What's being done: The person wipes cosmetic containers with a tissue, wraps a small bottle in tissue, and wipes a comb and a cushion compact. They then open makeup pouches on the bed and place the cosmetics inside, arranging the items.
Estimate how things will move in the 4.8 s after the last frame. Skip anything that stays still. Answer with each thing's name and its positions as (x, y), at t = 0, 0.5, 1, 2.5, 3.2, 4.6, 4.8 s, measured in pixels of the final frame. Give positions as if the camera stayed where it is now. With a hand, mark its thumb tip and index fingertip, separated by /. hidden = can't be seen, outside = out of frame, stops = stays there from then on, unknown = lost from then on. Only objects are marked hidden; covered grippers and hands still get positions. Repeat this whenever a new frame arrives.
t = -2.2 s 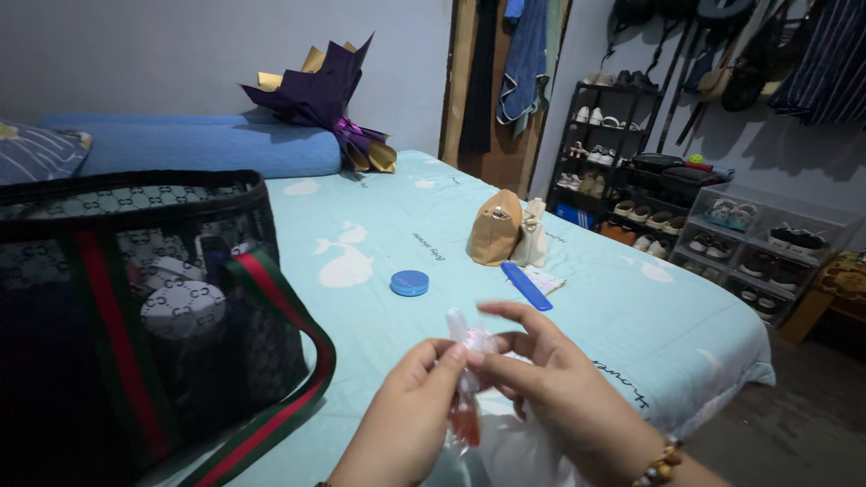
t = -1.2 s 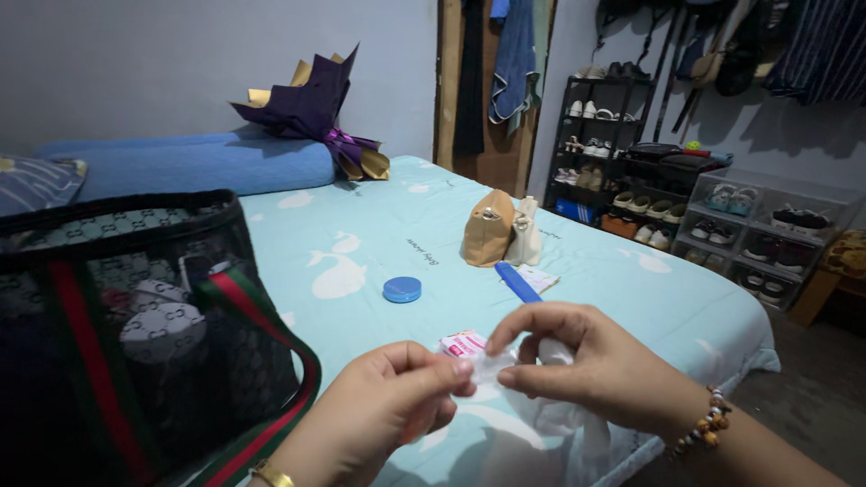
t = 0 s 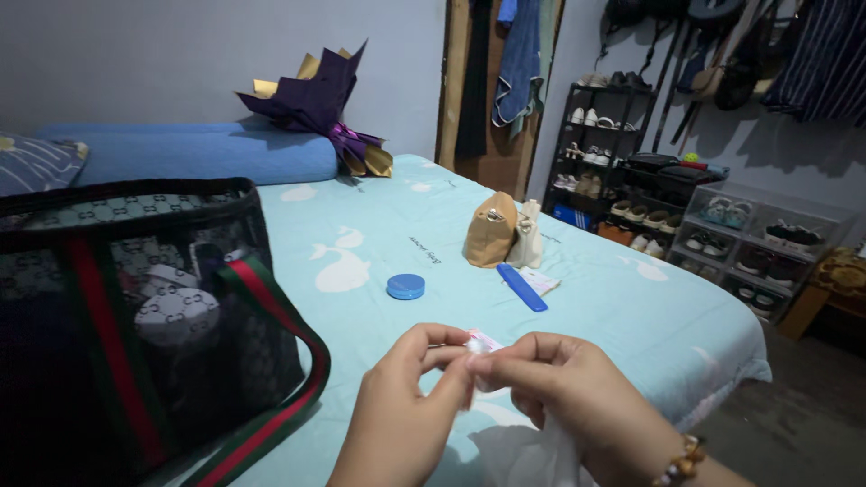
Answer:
white tissue: (544, 457) (540, 432) (517, 434) (551, 396) (523, 397) (553, 412) (549, 430)
small orange item in clear wrap: (474, 354) (431, 346) (447, 336) (502, 341) (470, 311) (495, 347) (490, 351)
left hand: (465, 362)/(462, 350) (438, 353)/(434, 357) (448, 333)/(456, 332) (501, 319)/(492, 300) (467, 307)/(466, 300) (503, 324)/(502, 339) (475, 313)/(497, 337)
right hand: (488, 367)/(497, 377) (479, 337)/(471, 349) (469, 338)/(462, 344) (517, 315)/(507, 316) (479, 323)/(478, 308) (503, 319)/(495, 334) (501, 323)/(484, 334)

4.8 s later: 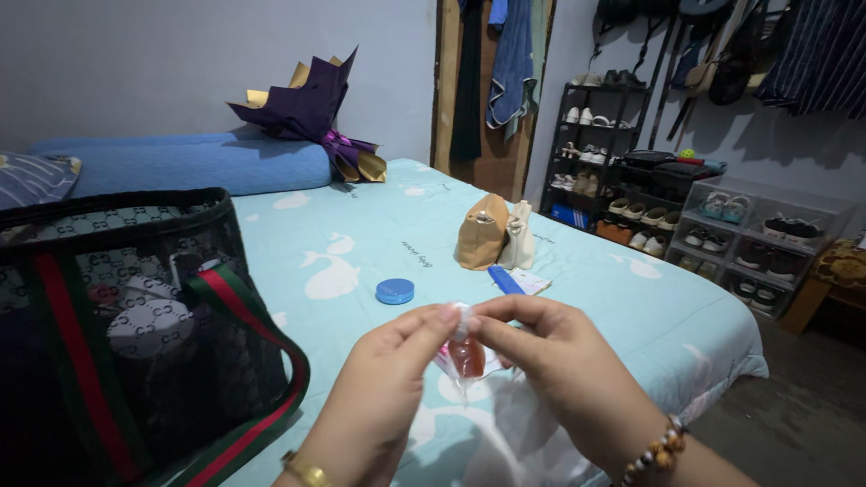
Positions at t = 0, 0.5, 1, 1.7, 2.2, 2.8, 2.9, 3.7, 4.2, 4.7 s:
white tissue: (525, 430) (482, 431) (464, 425) (469, 432) (486, 427) (490, 435) (482, 434) (474, 393) (477, 383) (323, 308)
small orange item in clear wrap: (465, 352) (449, 344) (410, 347) (432, 343) (440, 325) (473, 360) (474, 360) (354, 340) (334, 373) (260, 256)
small pink and white packet: (490, 361) (490, 361) (490, 361) (490, 361) (490, 361) (463, 354) (460, 354) (441, 349) (434, 339) (256, 208)
left hand: (449, 313)/(473, 337) (427, 301)/(433, 319) (400, 316)/(422, 322) (408, 322)/(411, 313) (440, 323)/(428, 319) (451, 332)/(453, 344) (454, 326)/(463, 335) (338, 312)/(352, 322) (323, 348)/(340, 358) (275, 222)/(293, 249)
right hand: (475, 323)/(461, 335) (450, 313)/(443, 323) (418, 321)/(410, 336) (425, 320)/(418, 325) (446, 329)/(439, 334) (467, 330)/(461, 341) (470, 327)/(462, 339) (462, 359)/(466, 344) (425, 355)/(447, 326) (266, 263)/(286, 181)

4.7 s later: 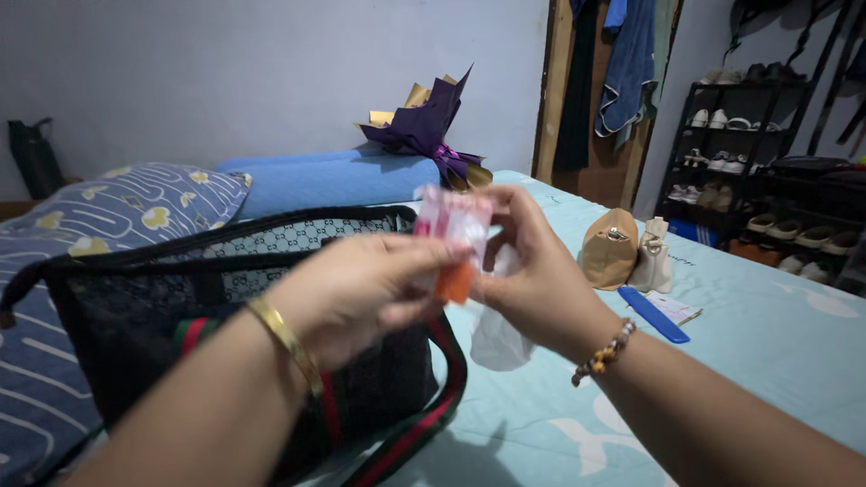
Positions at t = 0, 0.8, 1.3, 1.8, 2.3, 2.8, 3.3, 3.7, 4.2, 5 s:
white tissue: (501, 331) (609, 419) (631, 412) (672, 405) (710, 358) (718, 416) outside (696, 340) (623, 370) (647, 328)
small orange item in clear wrap: (456, 276) (322, 308) stops
small pink and white packet: (453, 226) (332, 296) stops
blue comb: (652, 314) (652, 314) (652, 314) (652, 314) (655, 314) (648, 347) (555, 416) (587, 357) (649, 379) (693, 441)
white Dove sachet: (677, 308) (677, 308) (677, 308) (677, 308) (665, 323) (650, 343) (597, 393) (649, 418) stops
left hand: (460, 240)/(467, 267) (327, 261)/(296, 268) (632, 409)/(624, 395) (659, 349)/(632, 352) (557, 377)/(555, 395) (557, 396)/(548, 413) (541, 400)/(541, 417) (566, 334)/(579, 345) (637, 367)/(616, 329) (667, 369)/(656, 353)
right hand: (447, 281)/(464, 198) (532, 320)/(530, 318) (683, 308)/(655, 260) (707, 367)/(674, 345) (649, 308)/(673, 325) (657, 349)/(649, 373) (622, 435)/(618, 432) (757, 285)/(720, 291) (641, 321)/(624, 306) (666, 291)/(627, 290)

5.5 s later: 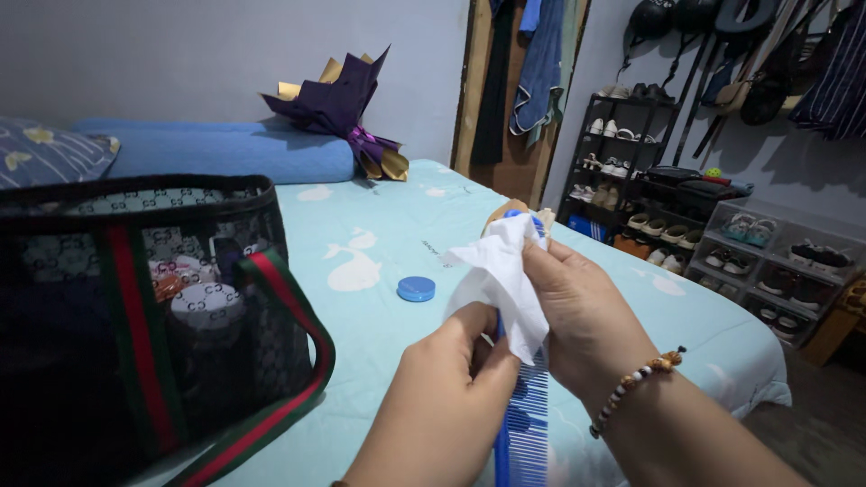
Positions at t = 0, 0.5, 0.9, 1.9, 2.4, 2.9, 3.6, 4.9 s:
white tissue: (503, 277) (535, 283) (537, 276) (458, 278) (439, 279) (444, 337) (476, 364) (438, 337)
blue comb: (522, 379) (551, 400) (556, 395) (474, 350) (449, 333) (434, 280) (468, 276) (326, 279)
left hand: (519, 337)/(514, 326) (550, 369)/(528, 382) (557, 358)/(541, 351) (454, 334)/(453, 307) (405, 325)/(406, 321) (410, 269)/(422, 265) (453, 270)/(453, 274) (297, 272)/(285, 269)
right hand: (525, 243)/(499, 251) (571, 245)/(535, 253) (577, 241)/(534, 250) (487, 255)/(460, 255) (462, 261)/(439, 261) (460, 309)/(436, 305) (493, 314)/(467, 327) (458, 295)/(440, 289)

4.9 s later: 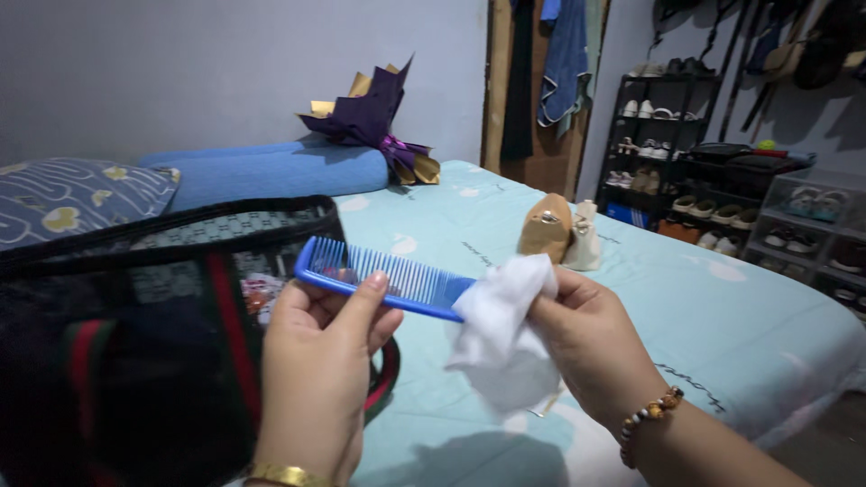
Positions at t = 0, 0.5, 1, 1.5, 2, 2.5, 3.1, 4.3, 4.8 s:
white tissue: (505, 331) (470, 313) (386, 258) (379, 258) (375, 269) (689, 290) (617, 323) (464, 323) (488, 258)
blue comb: (399, 281) (198, 145) (291, 193) hidden hidden hidden hidden hidden hidden
white Dove sachet: (548, 399) (548, 399) (548, 399) (548, 399) (548, 399) (548, 399) (523, 322) (408, 263) (232, 150)
left hand: (376, 276)/(363, 274) (149, 131)/(35, 51) (276, 173)/(247, 129) (334, 213)/(278, 173) (353, 248)/(354, 242) (504, 347)/(476, 323) (497, 323)/(504, 325) (418, 279)/(413, 262) (249, 167)/(232, 142)
right hand: (522, 289)/(502, 285) (455, 284)/(429, 249) (379, 234)/(358, 213) (371, 232)/(361, 220) (375, 244)/(359, 226) (698, 263)/(660, 251) (619, 300)/(598, 301) (460, 263)/(429, 271) (440, 252)/(437, 257)

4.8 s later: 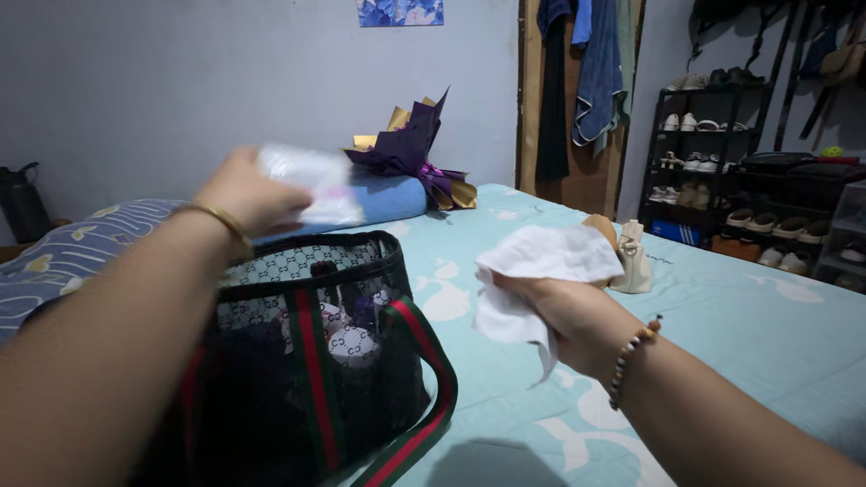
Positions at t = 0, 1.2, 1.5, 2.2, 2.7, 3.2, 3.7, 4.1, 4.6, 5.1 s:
white tissue: (541, 277) (592, 399) (597, 407) (534, 391) (586, 419) (522, 372) (517, 356) (638, 317) (721, 483) (656, 307)
round blue cushion compact: hidden (503, 317) (513, 314) hidden hidden hidden hidden (642, 364) (595, 323) (579, 347)
left hand: (314, 199)/(299, 177) (528, 330)/(477, 297) (538, 328)/(500, 290) (626, 391)/(564, 304) (677, 433)/(627, 351) (655, 383)/(618, 312) (644, 429)/(590, 397) (735, 442)/(610, 314) (693, 385)/(552, 272) (720, 405)/(614, 312)
right hand: (494, 272)/(488, 277) (643, 379)/(584, 357) (646, 379)/(584, 366) (590, 315)/(561, 286) (623, 294)/(587, 302) (609, 363)/(574, 307) (543, 313)/(538, 323) (638, 273)/(598, 306) (665, 385)/(621, 424) (682, 394)/(626, 348)

